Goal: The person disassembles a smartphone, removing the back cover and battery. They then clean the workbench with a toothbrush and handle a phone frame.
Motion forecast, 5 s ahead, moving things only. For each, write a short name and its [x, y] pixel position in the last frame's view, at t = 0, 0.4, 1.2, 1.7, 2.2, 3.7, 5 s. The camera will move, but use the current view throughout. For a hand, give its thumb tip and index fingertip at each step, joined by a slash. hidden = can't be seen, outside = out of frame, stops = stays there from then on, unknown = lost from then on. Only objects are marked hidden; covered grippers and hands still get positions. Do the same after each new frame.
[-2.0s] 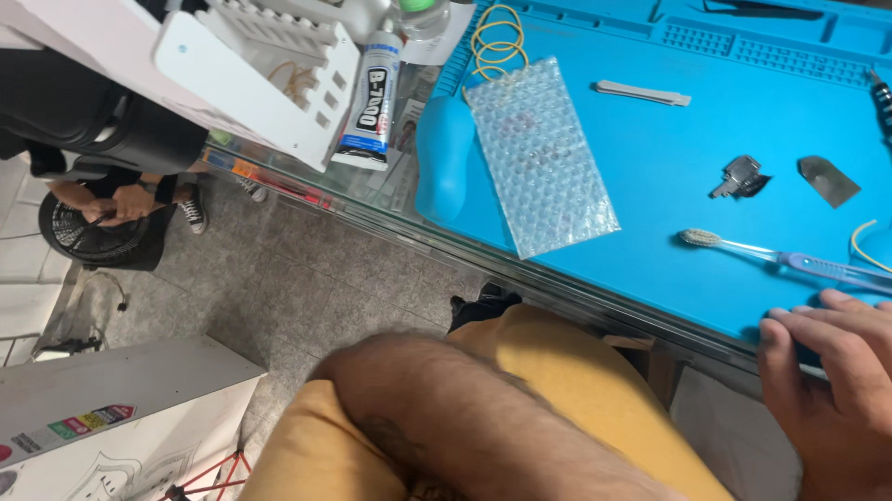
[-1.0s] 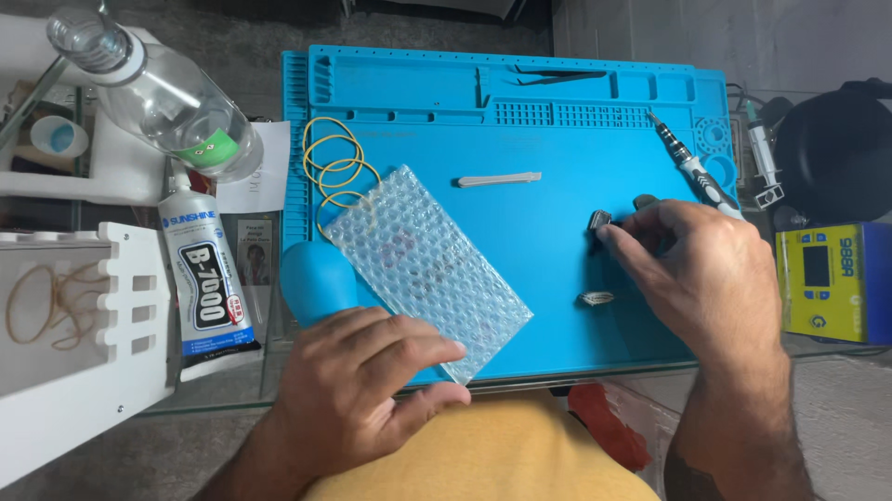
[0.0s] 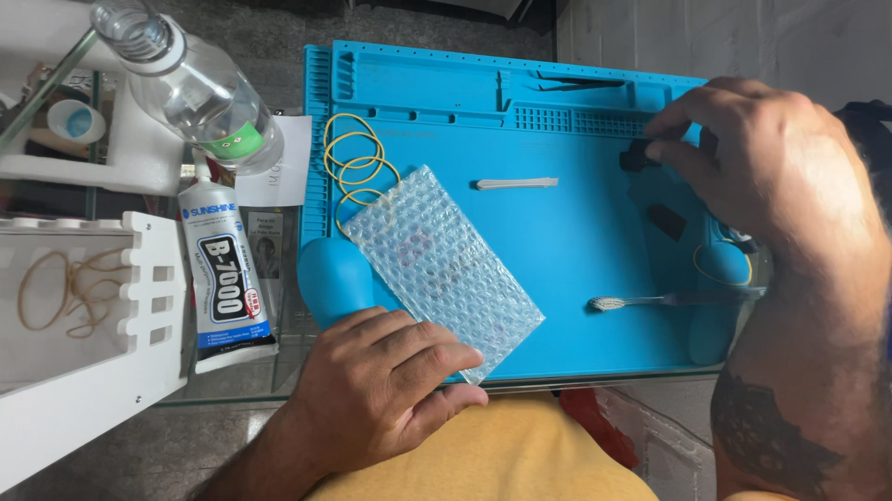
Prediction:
small black phone part: [638, 156] hidden hidden [630, 181] stops
flat white strip: [517, 182] [512, 186] [410, 88] [408, 111] stops
bubble wrap pouch: [443, 271] [443, 271] [443, 279] [414, 336] [394, 299] [222, 286] [222, 286]
blue toothbrush: [676, 298] [676, 298] [676, 298] [676, 298] [676, 298] [676, 323] [533, 412]
left hand: [493, 401]/[477, 369] [493, 390]/[477, 366] [463, 375]/[485, 370] [440, 454]/[453, 435] [349, 484]/[373, 477] [306, 463]/[337, 443] [388, 376]/[381, 371]
right hand: [663, 153]/[664, 141] [528, 198]/[521, 164] [424, 98]/[430, 84] [529, 293]/[531, 279] [453, 327]/[449, 316] [661, 326]/[666, 325] [577, 430]/[511, 405]

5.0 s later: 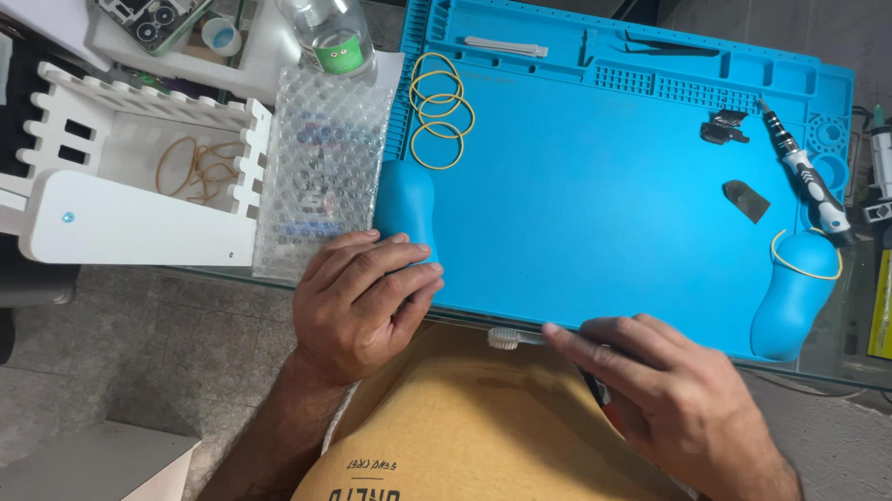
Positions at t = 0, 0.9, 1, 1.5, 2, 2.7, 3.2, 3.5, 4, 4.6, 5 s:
blue toothbrush: [574, 345] [613, 281] [557, 340] [553, 273] [602, 334] [618, 337] [587, 328] [569, 361] [571, 331] [573, 280] [591, 247]
left hand: [442, 283]/[437, 276] [437, 280]/[431, 276] [437, 282]/[431, 277] [418, 275]/[430, 269] stops
right hand: [616, 385]/[553, 340] [659, 303]/[598, 272] [574, 371]/[528, 339] [582, 295]/[525, 256] [634, 361]/[585, 331] [629, 365]/[592, 331] [620, 381]/[561, 327] [586, 376]/[533, 359] [600, 353]/[541, 328] [608, 304]/[548, 285] [625, 271]/[565, 236]

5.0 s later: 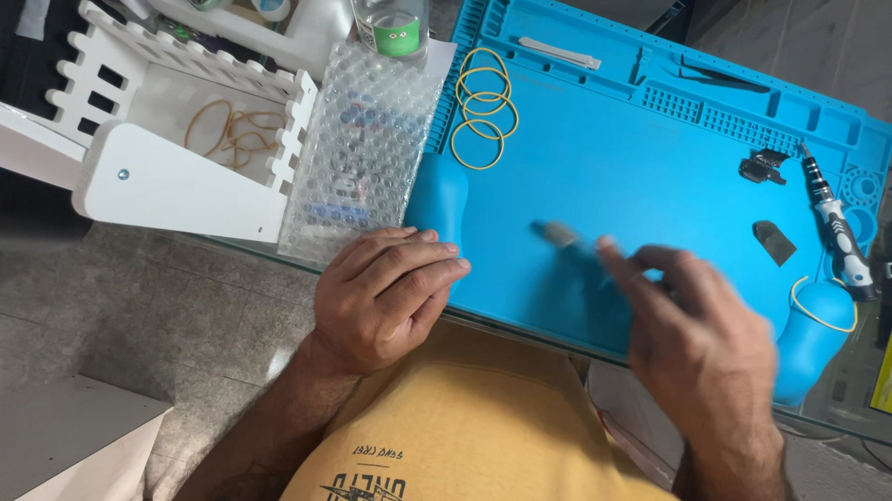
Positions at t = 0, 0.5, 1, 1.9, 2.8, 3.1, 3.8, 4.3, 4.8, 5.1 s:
blue toothbrush: [634, 269] [603, 335] [605, 358] [648, 281] [718, 250] [749, 311] [842, 409] [666, 432] [805, 374] [737, 320]
right hand: [657, 296]/[603, 253] [603, 356]/[573, 329] [619, 382]/[559, 351] [668, 325]/[618, 255] [725, 275]/[692, 229] [760, 339]/[726, 298] [859, 450]/[832, 394] [666, 455]/[620, 416] [802, 405]/[796, 367] [721, 354]/[703, 316]

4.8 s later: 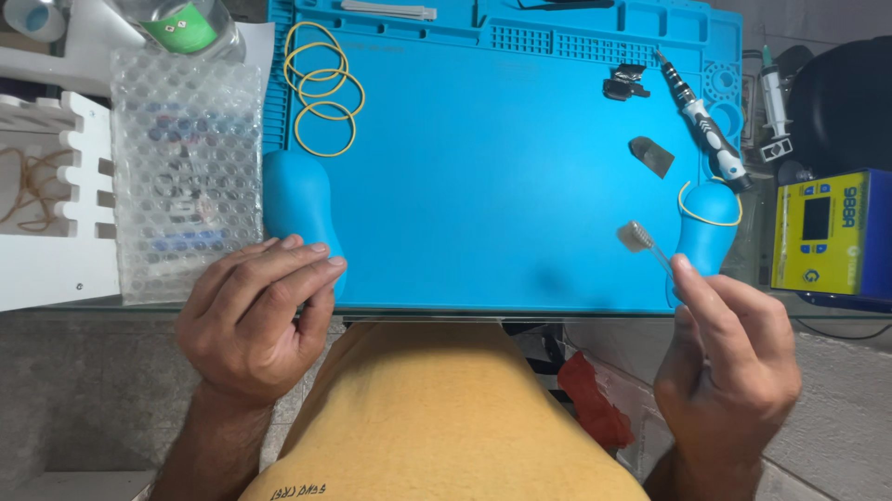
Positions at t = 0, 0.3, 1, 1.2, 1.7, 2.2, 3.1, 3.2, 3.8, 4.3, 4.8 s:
blue toothbrush: [690, 281] [606, 247] [643, 181] [599, 173] hidden hidden [603, 164] stops
phone frame with camera lenses: outside outside outside outside outside outside outside outside [505, 189] [501, 209] [503, 202]
left hand: [328, 266]/[339, 265] [325, 266]/[340, 265] [317, 289]/[327, 278] [316, 292]/[325, 279] [286, 305]/[314, 285] [331, 302]/[336, 290] [306, 310]/[337, 289] [312, 311]/[342, 288] [373, 292]/[363, 274] [443, 260]/[420, 189] [446, 251]/[423, 196]
right hand: [701, 309]/[684, 276] [613, 283]/[583, 251] [643, 203]/[630, 163] [584, 196]/[576, 157] outside outside outside outside [513, 261]/[557, 165] [499, 279]/[545, 177] [633, 225]/[633, 212]

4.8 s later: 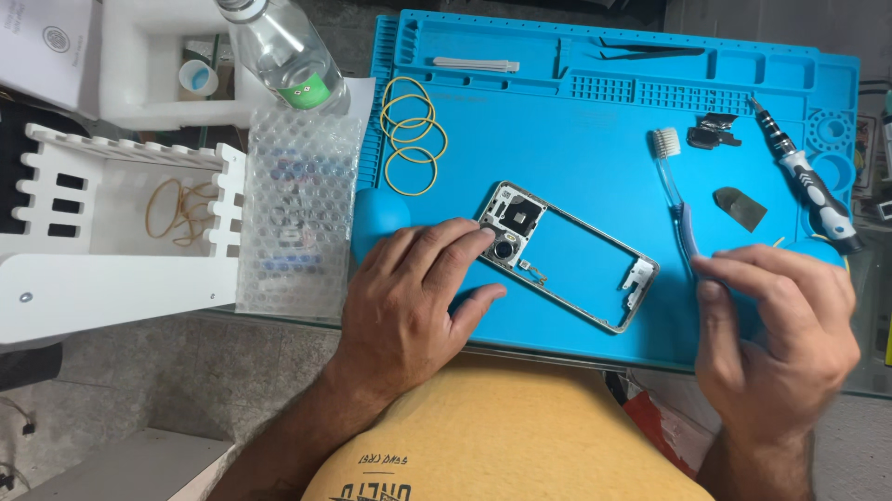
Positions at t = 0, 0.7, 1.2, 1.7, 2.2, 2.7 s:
phone frame with camera lenses: [569, 257] [568, 249] [542, 253] [529, 251] [525, 253] [522, 254]
black and white screwdriver: [803, 175] [803, 175] [875, 164] [691, 263] [617, 289] [629, 292]
left hand: [509, 293]/[492, 242] [511, 294]/[496, 249] [506, 306]/[487, 253] stops
right hand: [710, 282]/[710, 269] [845, 230]/[878, 208] outside/[851, 275] [778, 273]/[747, 238] [625, 304]/[678, 278] [641, 314]/[689, 285]

